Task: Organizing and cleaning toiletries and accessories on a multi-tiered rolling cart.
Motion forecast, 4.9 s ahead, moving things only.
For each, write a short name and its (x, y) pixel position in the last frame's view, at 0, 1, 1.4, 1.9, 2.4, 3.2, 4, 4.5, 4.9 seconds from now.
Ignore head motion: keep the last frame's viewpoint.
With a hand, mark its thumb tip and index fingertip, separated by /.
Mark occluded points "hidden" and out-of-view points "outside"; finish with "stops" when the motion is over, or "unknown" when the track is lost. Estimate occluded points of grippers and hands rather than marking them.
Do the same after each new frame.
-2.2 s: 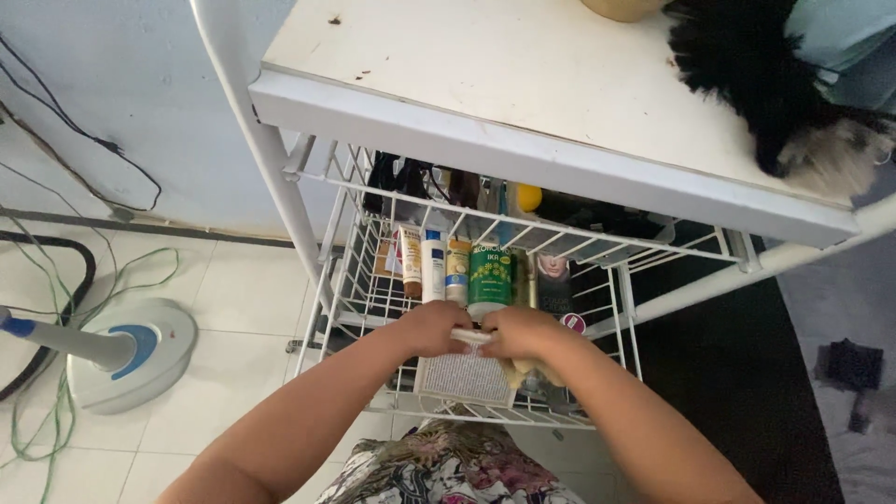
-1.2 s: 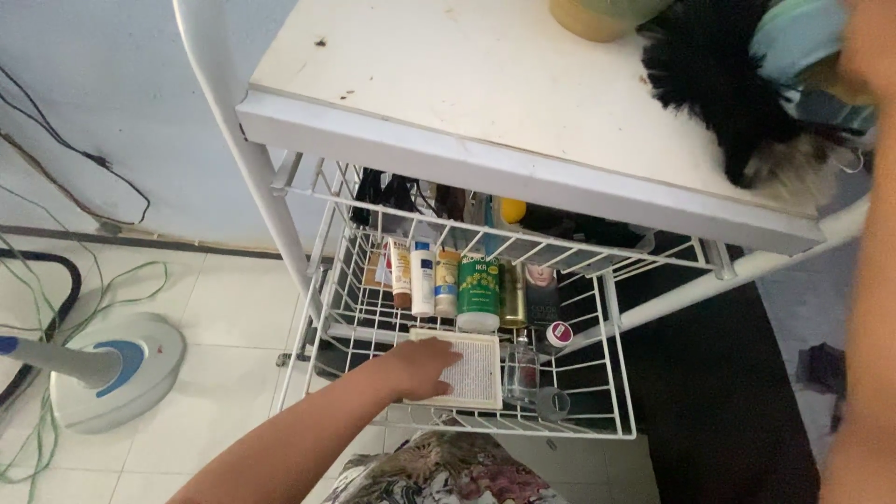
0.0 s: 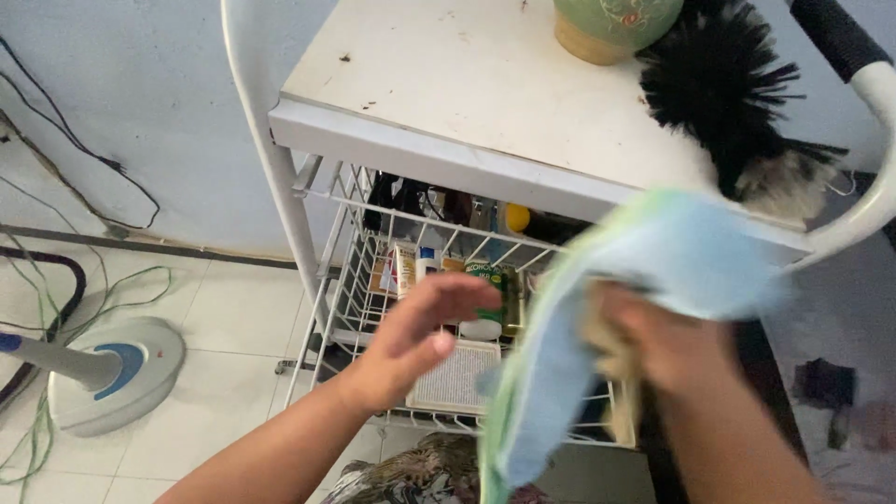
yellow cleaning cloth: (613, 357) hidden hidden hidden hidden (537, 368) (486, 377) (581, 292) (582, 305)
white square pleated filter: (454, 375) (437, 379) (448, 369) (459, 272) stops
blue and green fabric band: (616, 294) (386, 360) (389, 370) (408, 246) stops
white wire drawer of toiletries: (448, 350) (448, 350) (448, 350) (448, 350) (456, 331) (466, 262) stops
left hand: (454, 330)/(473, 286) (381, 330)/(371, 311) (377, 345)/(388, 309) (366, 462)/(383, 414) (337, 461)/(376, 425) (388, 331)/(403, 299) (383, 417)/(391, 389) (400, 279)/(405, 236) (402, 246)/(407, 201)
right hand: (624, 297)/(625, 267) (446, 382)/(408, 340) (479, 382)/(467, 334) (567, 502)/(563, 488) (567, 491)/(550, 468) (519, 344)/(517, 332) (489, 367)/(479, 353) (591, 282)/(595, 250) (588, 290)/(592, 253)

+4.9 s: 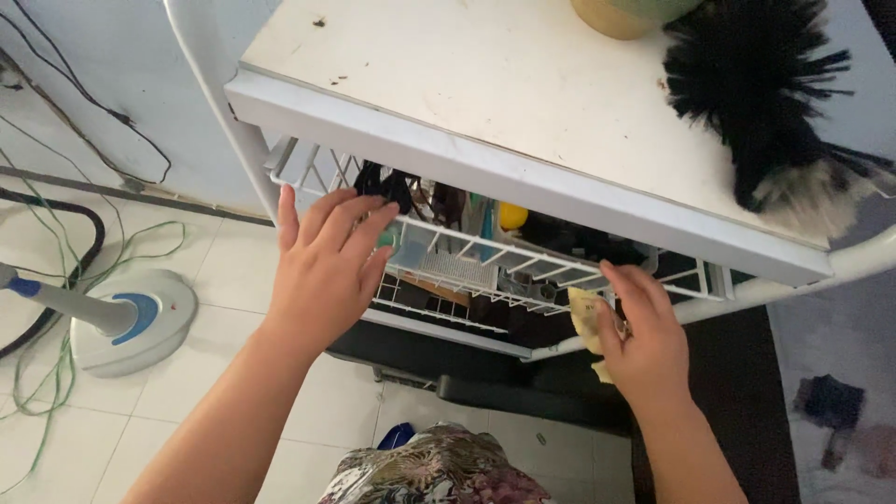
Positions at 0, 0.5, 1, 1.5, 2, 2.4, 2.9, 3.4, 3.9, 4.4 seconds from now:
yellow cleaning cloth: (587, 322) (615, 393) hidden hidden hidden (587, 367) (554, 323) (578, 426) (568, 454) (565, 458)
white wire drawer of hair accessories: (497, 231) (495, 273) (488, 327) (482, 338) (479, 342) (487, 349) (487, 349) (490, 337) (483, 348) (481, 346)
black glasses case: hidden hidden (430, 199) (430, 199) (430, 199) (427, 207) (423, 206) (425, 201) (419, 223) (421, 228)
left hand: (385, 250)/(391, 201) (358, 317)/(366, 299) (321, 445)/(334, 427) (310, 464)/(330, 450) (377, 429)/(389, 387) (411, 248)/(420, 191) (420, 188)/(424, 158) (417, 194)/(423, 158) (402, 224)/(409, 198) (394, 237)/(405, 207)
right hand: (596, 306)/(604, 264) (620, 380)/(616, 345) (623, 479)/(596, 457) (611, 475)/(596, 468) (608, 452)/(600, 450) (592, 324)/(583, 335) (538, 266)/(538, 293) (461, 493)/(490, 477) outside/(466, 493) outside/(454, 489)

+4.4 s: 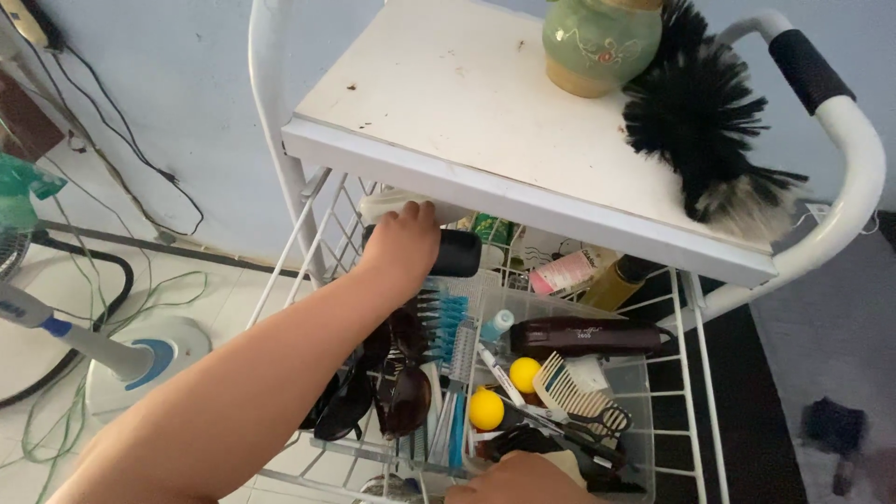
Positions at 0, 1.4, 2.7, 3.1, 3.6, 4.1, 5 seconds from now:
yellow cleaning cloth: (564, 465) (486, 301) (486, 337) (547, 244) (502, 235) (478, 305) (512, 219)
white wire drawer of hair accessories: (483, 357) (472, 379) stops
black glasses case: (430, 251) (496, 252) (519, 287) (508, 340) (488, 327) (483, 289) (478, 306)
left hand: (407, 260)/(417, 236) (457, 262)/(517, 286) (475, 278)/(533, 314) (482, 288)/(525, 310) (449, 273)/(496, 247) (428, 274)/(485, 248) (452, 275)/(483, 259)
right hand: outside/(460, 497) (483, 381)/(460, 356) (505, 397)/(478, 369) (568, 296)/(564, 236) (517, 323)/(494, 239) (485, 400)/(455, 337) (521, 310)/(498, 230)

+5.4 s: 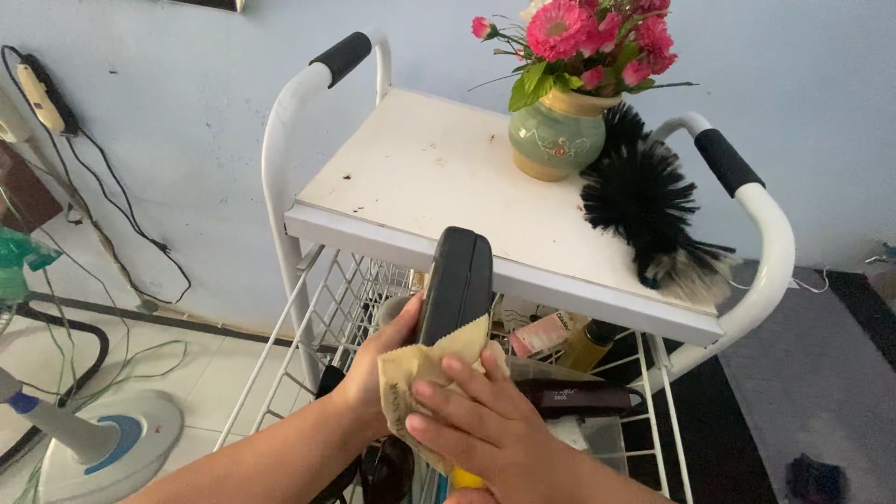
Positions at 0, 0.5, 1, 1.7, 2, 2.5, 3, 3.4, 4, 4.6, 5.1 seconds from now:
yellow cleaning cloth: (427, 378) (497, 292) (449, 365) (444, 397) (473, 350) (458, 391) (443, 365) (478, 332) (487, 322) (481, 328) (486, 333)
black glasses case: (454, 315) (495, 385) (455, 343) (470, 340) (461, 367) (466, 388) (453, 351) (458, 387) (467, 392) (454, 345) (460, 285)
left hand: (413, 301)/(473, 322) (466, 346)/(511, 351) (421, 329)/(483, 345) (431, 322)/(494, 356) (417, 326)/(473, 325) (453, 344)/(486, 334) (411, 305)/(479, 328) (436, 321)/(492, 333) (447, 328)/(483, 313) (431, 306)/(454, 289) (424, 304)/(447, 283)
right hand: (452, 496)/(418, 413) (536, 327)/(510, 269) (481, 422)/(473, 375) (461, 483)/(443, 450) (504, 400)/(487, 351) (483, 439)/(450, 409) (490, 427)/(464, 383) (479, 345)/(471, 289) (505, 323)/(499, 268) (489, 330)/(477, 284) (462, 365)/(484, 310)

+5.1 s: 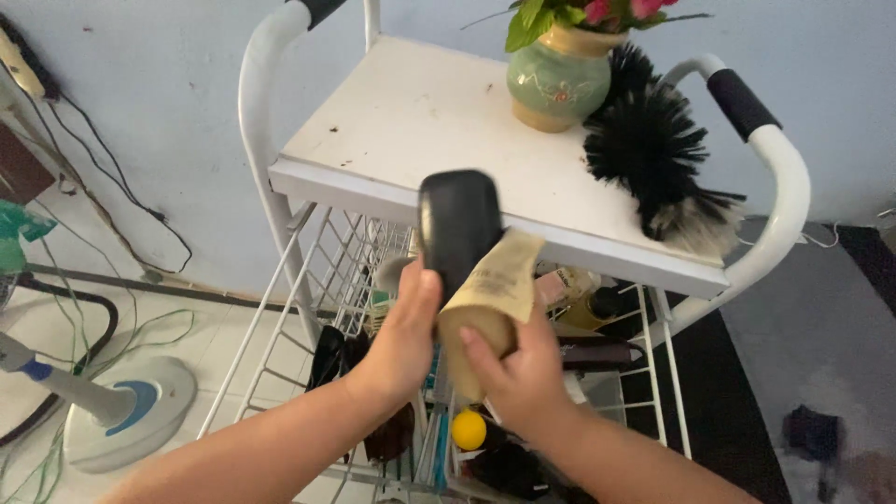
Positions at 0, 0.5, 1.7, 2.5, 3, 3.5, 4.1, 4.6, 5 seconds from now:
yellow cleaning cloth: (490, 301) (469, 313) (443, 328) (400, 353) (509, 312) (509, 262) (509, 217) (507, 191) (506, 184)
black glasses case: (463, 252) (483, 252) (499, 256) (474, 255) (451, 242) (453, 218) (491, 120) (490, 99) (487, 99)
left hand: (425, 271)/(449, 250) (419, 261)/(477, 234) (433, 288)/(486, 302) (415, 265)/(487, 312) (408, 251)/(461, 250) (415, 246)/(416, 204) (441, 263)/(437, 205) (454, 304)/(433, 251) (456, 344)/(438, 275)
right hand: (465, 334)/(488, 278) (452, 372)/(460, 309) (440, 382)/(437, 307) (418, 403)/(411, 368) (532, 297)/(517, 283) (467, 292)/(467, 242) (475, 164)/(555, 123) (498, 107)/(531, 150) (494, 137)/(521, 90)

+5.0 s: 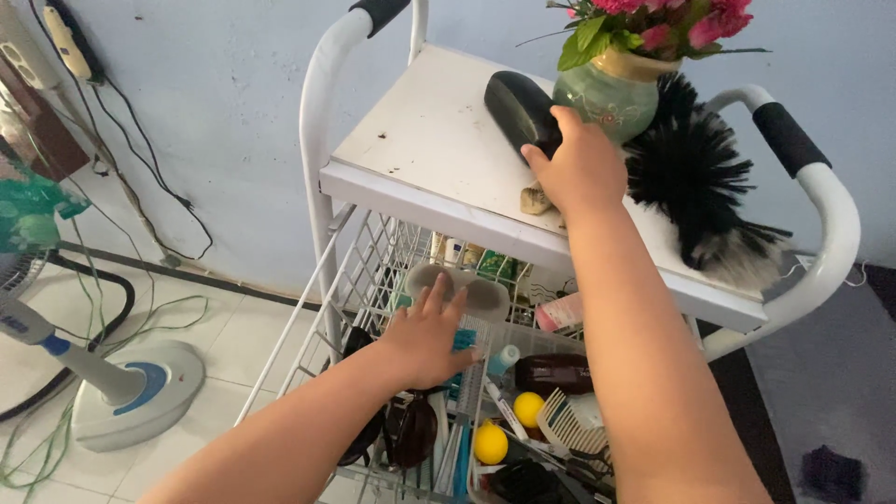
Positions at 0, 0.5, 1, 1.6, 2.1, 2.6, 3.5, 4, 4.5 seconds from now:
yellow cleaning cloth: (535, 200) (512, 208) (545, 348) (553, 318) (510, 392) (571, 367) (561, 331) (599, 289) (647, 321)
translucent white glasses case: (458, 293) (458, 293) (463, 293) (487, 308) (506, 336) (548, 396) (559, 371) (612, 339) (645, 365)
left hand: (474, 358)/(458, 287) (470, 366)/(464, 304) (429, 310)/(445, 265) (433, 330)/(431, 278) (503, 414)/(505, 355) (506, 403)/(550, 307) (524, 351)/(540, 298) (494, 303)/(543, 277) (502, 342)/(532, 288)
right hand: (526, 153)/(557, 108) (510, 147)/(522, 123) (549, 315)/(527, 268) (581, 302)/(577, 292) (522, 328)/(564, 356) (597, 310)/(621, 316) (554, 348)/(560, 314) (589, 331)/(608, 313) (630, 327)/(641, 274)

